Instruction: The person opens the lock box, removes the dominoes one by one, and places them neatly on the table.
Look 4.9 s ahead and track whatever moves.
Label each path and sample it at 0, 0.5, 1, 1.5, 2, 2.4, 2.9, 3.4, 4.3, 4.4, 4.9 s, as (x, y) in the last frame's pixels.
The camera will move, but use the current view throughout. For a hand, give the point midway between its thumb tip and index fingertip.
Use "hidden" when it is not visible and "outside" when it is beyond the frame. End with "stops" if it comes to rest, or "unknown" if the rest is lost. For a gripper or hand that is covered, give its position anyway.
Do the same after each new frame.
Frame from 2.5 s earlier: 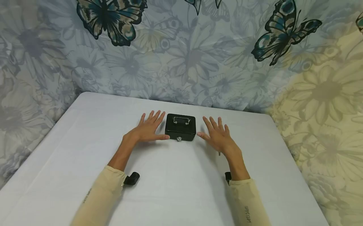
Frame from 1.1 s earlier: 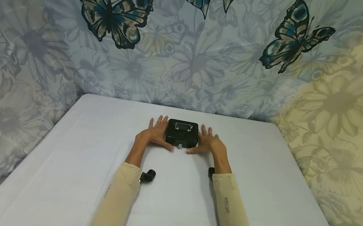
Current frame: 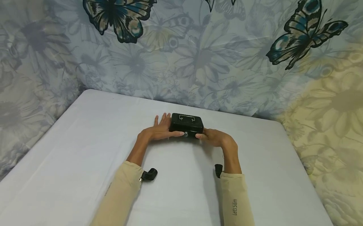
small silver keys on a ring: (225, 155) (225, 155) (225, 155) (225, 155) (225, 155) (226, 156) (225, 157) (226, 156) (226, 154) (227, 153) (222, 138)
right hand: (202, 133) (202, 134) (214, 136) (236, 150) (234, 152) (231, 152) (231, 151) (232, 151) (232, 154) (231, 153) (230, 142)

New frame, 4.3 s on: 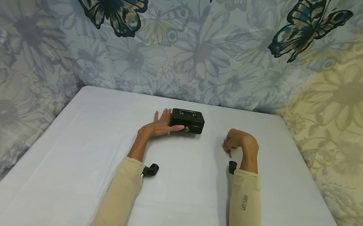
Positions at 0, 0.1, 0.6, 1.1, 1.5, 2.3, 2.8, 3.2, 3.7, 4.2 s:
small silver keys on a ring: (227, 150) (228, 149) (224, 134) (215, 133) (204, 130) (195, 134) (190, 134) (190, 135) (187, 135) (186, 134)
right hand: (233, 150) (232, 148) (231, 138) (222, 131) (212, 134) (201, 134) (197, 136) (197, 135) (196, 136) (193, 136)

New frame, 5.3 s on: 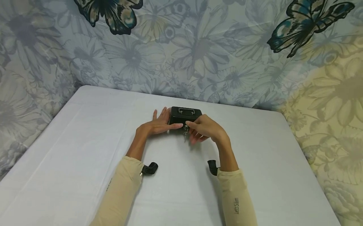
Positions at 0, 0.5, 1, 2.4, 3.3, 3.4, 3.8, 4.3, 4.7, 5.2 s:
small silver keys on a ring: (185, 132) (186, 132) (185, 132) (183, 142) stops
left hand: (182, 116) (182, 115) (183, 116) (179, 124) stops
right hand: (193, 130) (191, 132) (191, 134) (205, 122) (198, 127) (198, 127) (198, 126) (199, 120) (203, 108) (204, 99)

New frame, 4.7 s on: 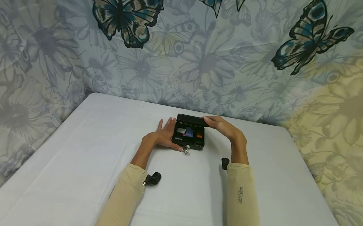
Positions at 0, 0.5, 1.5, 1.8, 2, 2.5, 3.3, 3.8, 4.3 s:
right hand: (208, 118) (209, 110) (217, 108) (224, 111) (225, 113) (221, 119) (206, 132) (205, 133) (208, 129)

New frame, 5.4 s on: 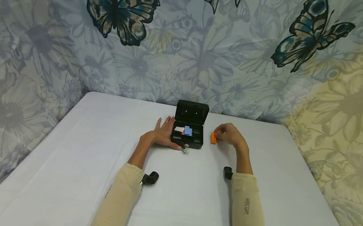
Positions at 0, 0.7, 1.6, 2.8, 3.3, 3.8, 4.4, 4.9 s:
white domino: (179, 129) (179, 129) (179, 129) (179, 129) (179, 129) (178, 129) (192, 125) (216, 128)
right hand: (220, 135) (219, 135) (217, 138) (211, 127) (191, 127) (185, 130) (201, 127) (226, 130)

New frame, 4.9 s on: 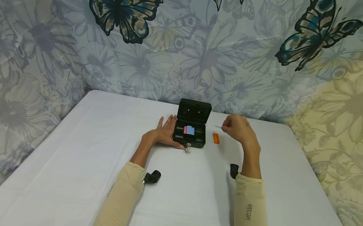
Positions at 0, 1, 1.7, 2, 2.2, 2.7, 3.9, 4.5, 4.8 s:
white domino: (219, 127) (221, 138) (222, 138) (221, 138) (221, 138) (221, 137) hidden (221, 139) (221, 139)
right hand: (229, 129) (228, 139) (227, 139) (226, 139) (225, 140) (223, 141) (208, 125) (195, 128) (194, 129)

